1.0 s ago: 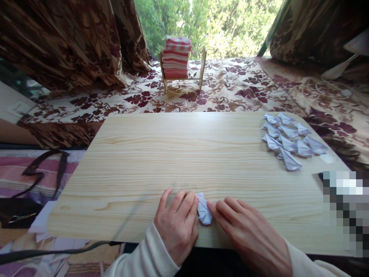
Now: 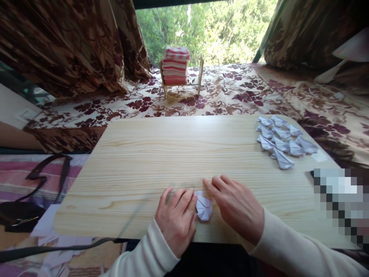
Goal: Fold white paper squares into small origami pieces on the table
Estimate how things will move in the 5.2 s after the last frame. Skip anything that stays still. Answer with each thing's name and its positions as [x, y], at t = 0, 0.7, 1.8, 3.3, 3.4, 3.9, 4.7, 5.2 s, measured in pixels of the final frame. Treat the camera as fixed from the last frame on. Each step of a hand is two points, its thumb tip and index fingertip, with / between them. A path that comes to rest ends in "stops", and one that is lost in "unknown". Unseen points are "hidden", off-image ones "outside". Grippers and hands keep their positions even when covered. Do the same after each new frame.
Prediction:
left hand: [197, 212]/[201, 198] [198, 225]/[202, 208] [200, 230]/[202, 212] [215, 238]/[212, 218] [214, 238]/[212, 218] [209, 236]/[210, 220] stops
right hand: [219, 197]/[204, 187] [226, 218]/[209, 205] [230, 219]/[212, 204] [215, 223]/[206, 208] [214, 222]/[207, 209] [213, 221]/[203, 209] [211, 214]/[199, 202] [213, 206]/[202, 196]

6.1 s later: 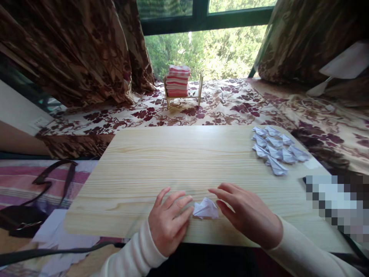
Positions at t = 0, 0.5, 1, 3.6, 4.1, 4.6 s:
white folded origami paper: [206, 209] [211, 216] [211, 212] hidden [220, 191] [220, 191]
black smartphone: [334, 209] [334, 209] [334, 209] [339, 215] [346, 218] [339, 214]
left hand: [186, 218]/[196, 211] [200, 208]/[206, 204] [209, 229]/[217, 220] unknown
right hand: [221, 199]/[208, 191] [226, 224]/[221, 228] [223, 227]/[215, 227] [351, 220]/outside [367, 223]/outside [266, 221]/[255, 205]

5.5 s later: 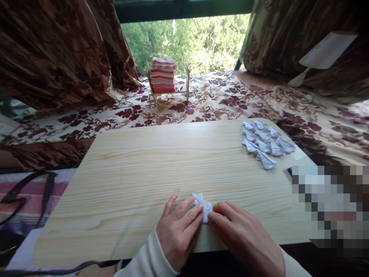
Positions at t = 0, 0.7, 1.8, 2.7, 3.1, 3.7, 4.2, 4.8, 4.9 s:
left hand: [197, 225]/[207, 215] [200, 228]/[209, 217] [201, 230]/[210, 223] [201, 229]/[211, 220] [202, 233]/[212, 221] [202, 235]/[212, 220] [201, 237]/[211, 220] [197, 232]/[210, 219] [196, 232]/[210, 220]
right hand: [212, 220]/[211, 226] [213, 216]/[211, 227] [223, 214]/[222, 225] [231, 235]/[208, 217] [226, 229]/[209, 217] [224, 232]/[209, 221] [224, 233]/[207, 218] [225, 231]/[206, 215] [225, 231]/[206, 215]

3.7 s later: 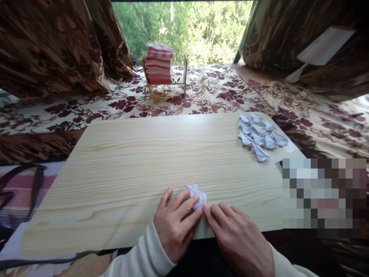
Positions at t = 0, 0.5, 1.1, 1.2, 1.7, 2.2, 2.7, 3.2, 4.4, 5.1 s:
white folded origami paper: [198, 198] [198, 197] [197, 197] [197, 196] [197, 197] [195, 197] [196, 200] [204, 198] [215, 199] [215, 201]
left hand: [196, 223]/[206, 210] [195, 225]/[205, 210] [191, 221]/[204, 208] [190, 220]/[204, 209] [180, 219]/[195, 208] [186, 186]/[190, 186] [186, 194]/[188, 193] [190, 191]/[194, 193] [204, 190]/[205, 199] [207, 192]/[205, 203]
right hand: [217, 220]/[204, 210] [217, 221]/[202, 207] [218, 220]/[201, 205] [218, 220]/[200, 205] [212, 196]/[206, 190] [204, 195]/[205, 195] [204, 196]/[204, 195] [213, 187]/[207, 186] [221, 187]/[217, 196] [222, 189]/[220, 201]

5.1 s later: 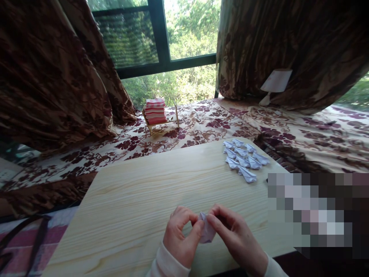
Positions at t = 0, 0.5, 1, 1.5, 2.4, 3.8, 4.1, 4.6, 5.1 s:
white folded origami paper: [206, 229] [206, 234] [206, 231] [209, 236] [207, 229] [209, 233] stops
left hand: [199, 221]/[199, 231] [200, 222]/[201, 236] [200, 224]/[201, 236] [203, 229]/[202, 241] [196, 216]/[199, 223] [199, 220]/[202, 223] [200, 220]/[202, 226] [197, 219]/[201, 219] [200, 221]/[201, 229]
right hand: [208, 216]/[212, 228] [207, 218]/[211, 231] [208, 217]/[210, 229] [206, 215]/[210, 231] [208, 222]/[203, 219] [207, 224]/[204, 229] stops

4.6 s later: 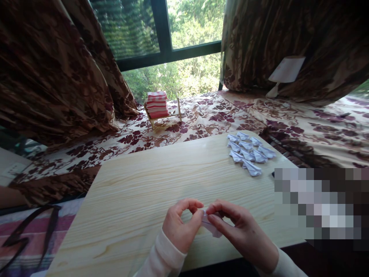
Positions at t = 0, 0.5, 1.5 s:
left hand: [200, 211]/[203, 210] [202, 212]/[204, 220] [205, 208]/[207, 216]
right hand: [209, 216]/[206, 220] [208, 216]/[206, 219] [216, 206]/[214, 210]

